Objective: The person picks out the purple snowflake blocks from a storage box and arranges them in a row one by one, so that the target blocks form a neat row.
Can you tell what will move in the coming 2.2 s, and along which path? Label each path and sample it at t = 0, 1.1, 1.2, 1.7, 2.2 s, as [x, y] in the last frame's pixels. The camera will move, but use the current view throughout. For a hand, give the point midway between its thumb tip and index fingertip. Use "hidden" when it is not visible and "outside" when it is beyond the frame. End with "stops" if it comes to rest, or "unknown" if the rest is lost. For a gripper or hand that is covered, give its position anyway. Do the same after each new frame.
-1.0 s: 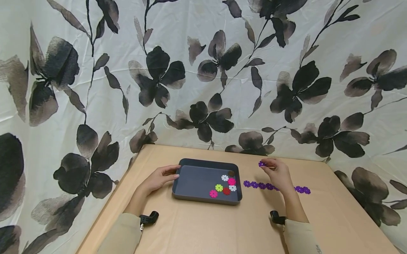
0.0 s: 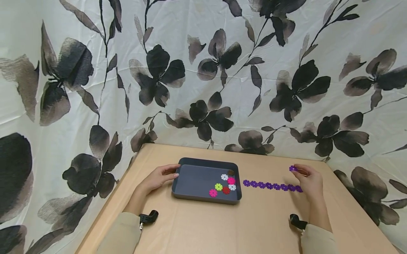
purple snowflake block: [293, 169] [312, 183] [312, 184] [313, 189] [312, 190]
right hand: [294, 168] [314, 183] [315, 184] [317, 189] [318, 188]

